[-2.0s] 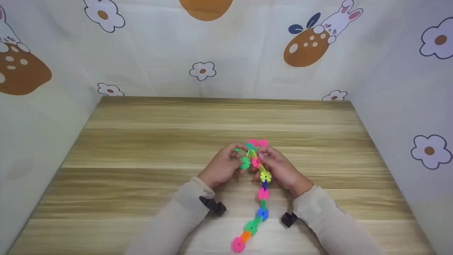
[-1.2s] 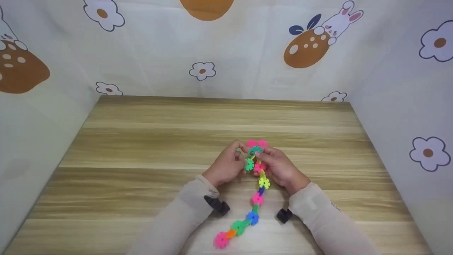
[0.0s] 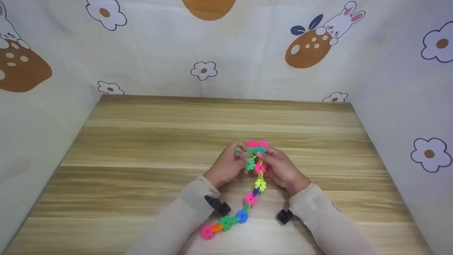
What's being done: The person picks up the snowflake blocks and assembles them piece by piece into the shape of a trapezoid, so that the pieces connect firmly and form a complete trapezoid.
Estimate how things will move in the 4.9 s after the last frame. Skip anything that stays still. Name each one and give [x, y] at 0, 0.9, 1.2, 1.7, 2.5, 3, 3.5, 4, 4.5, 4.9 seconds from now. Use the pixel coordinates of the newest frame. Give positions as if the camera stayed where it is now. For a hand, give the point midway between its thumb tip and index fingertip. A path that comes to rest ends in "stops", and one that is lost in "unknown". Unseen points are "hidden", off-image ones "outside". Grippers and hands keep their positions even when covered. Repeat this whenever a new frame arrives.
green snowflake block: [250, 164] [244, 193] [244, 187] [246, 162] [247, 158] [247, 157] [252, 155] stops
teal snowflake block: hidden [227, 154] [227, 154] hidden hidden hidden [228, 152] [228, 162] [240, 162] [244, 159]
left hand: [245, 158] [237, 194] [239, 189] [244, 169] [244, 167] [245, 165] [227, 151] [224, 164] [235, 165] [238, 165]

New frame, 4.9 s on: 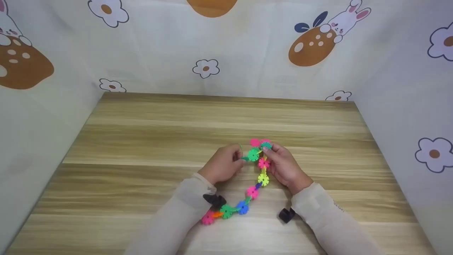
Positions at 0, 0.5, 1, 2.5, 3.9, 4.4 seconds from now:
green snowflake block: [237, 147] [237, 147] [237, 147] [238, 158] [243, 160] [244, 161]

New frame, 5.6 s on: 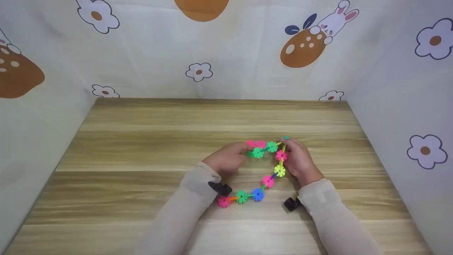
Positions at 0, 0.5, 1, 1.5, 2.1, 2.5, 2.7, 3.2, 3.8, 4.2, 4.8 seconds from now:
green snowflake block: [250, 154] [243, 164] [241, 165] [247, 158] [246, 157] [246, 153] [245, 154] [249, 148] [248, 153] stops
pink snowflake block: [250, 144] [250, 144] [250, 144] [250, 144] [250, 144] [250, 144] [250, 144] [250, 144] [242, 156] [241, 163] [239, 159]
left hand: [247, 156] [241, 160] [234, 168] [239, 162] [241, 159] [241, 158] [241, 158] [245, 153] [239, 153] [238, 165] [236, 158]

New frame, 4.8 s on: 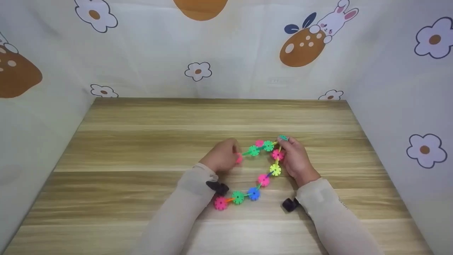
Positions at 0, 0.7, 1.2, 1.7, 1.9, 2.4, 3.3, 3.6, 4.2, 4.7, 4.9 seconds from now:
multicolored snowflake block chain: [264, 181] [263, 179] [262, 179] [262, 181] [261, 180] [261, 177] [264, 177] [263, 174] [279, 174] [272, 175] [269, 176]
green snowflake block: [268, 146] [269, 144] [268, 145] [268, 146] [269, 146] [269, 143] [271, 142] [273, 141] [284, 142] [278, 143] [274, 144]
teal snowflake block: [261, 148] [261, 147] [261, 147] [261, 148] [262, 149] [262, 144] [264, 144] [265, 143] [277, 145] [272, 146] [267, 147]
green snowflake block: [253, 151] [254, 148] [253, 148] [253, 149] [255, 150] [255, 145] [257, 146] [258, 145] [270, 147] [264, 148] [260, 150]
green snowflake block: [246, 153] [246, 149] [246, 150] [246, 150] [248, 151] [249, 147] [250, 148] [250, 146] [263, 150] [257, 151] [253, 153]
pink snowflake block: [239, 159] [238, 154] [239, 152] [239, 153] [241, 155] [242, 152] [243, 150] [243, 148] [256, 153] [250, 154] [245, 156]
pink snowflake block: [259, 143] [259, 143] [259, 143] [259, 143] [259, 143] [259, 143] [259, 143] [259, 144] [261, 145] [237, 152] [233, 154]
left hand: [235, 157] [235, 151] [235, 151] [236, 150] [238, 151] [239, 148] [239, 146] [235, 144] [247, 151] [229, 156] [228, 154]
right hand: [275, 142] [276, 142] [275, 142] [276, 143] [276, 143] [278, 141] [280, 140] [282, 139] [291, 136] [287, 138] [282, 139]

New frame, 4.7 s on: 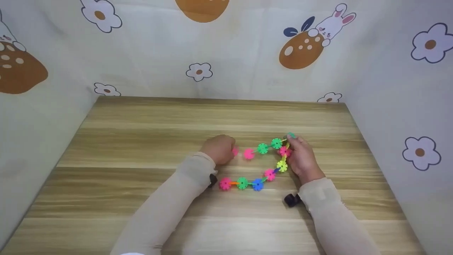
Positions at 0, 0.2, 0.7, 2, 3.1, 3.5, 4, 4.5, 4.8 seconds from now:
multicolored snowflake block chain: [270, 175] [266, 176] [267, 177] [262, 175] stops

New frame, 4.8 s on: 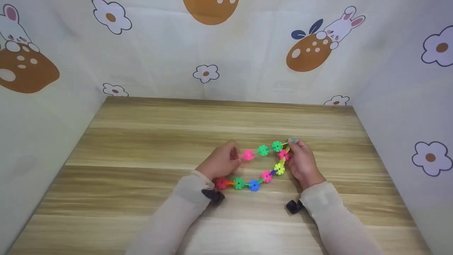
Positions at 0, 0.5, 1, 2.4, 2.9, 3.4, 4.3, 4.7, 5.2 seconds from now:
multicolored snowflake block chain: [267, 176] [267, 168] [264, 175] [264, 175] [256, 174] [256, 175] [258, 164] [253, 153] [253, 155]
green snowflake block: [277, 146] [284, 142] [277, 146] [275, 146] [271, 147] [270, 148] [256, 138] [231, 137] [229, 140]
teal snowflake block: [270, 148] [277, 142] [270, 147] [268, 147] [263, 148] [263, 149] [250, 141] [230, 142] [229, 146]
green snowflake block: [263, 150] [270, 142] [262, 149] [260, 149] [255, 149] [255, 150] [245, 143] [230, 148] [228, 152]
green snowflake block: [256, 152] [262, 142] [255, 150] [253, 150] [248, 149] [248, 150] [239, 145] [230, 154] [227, 159]
pink snowflake block: [248, 154] [255, 142] [247, 152] [245, 151] [239, 149] [240, 150] [233, 148] [231, 161] [226, 164]
pink snowflake block: [241, 157] [247, 143] [238, 154] [237, 153] [232, 149] hidden hidden hidden [242, 188]
left hand: [236, 160] [219, 165] [226, 159] [228, 157] [225, 148] [236, 150] [225, 150] [233, 175] [225, 157]
right hand: [286, 143] [295, 141] [287, 143] [284, 142] [281, 145] [279, 145] [279, 143] [262, 160] [253, 171]

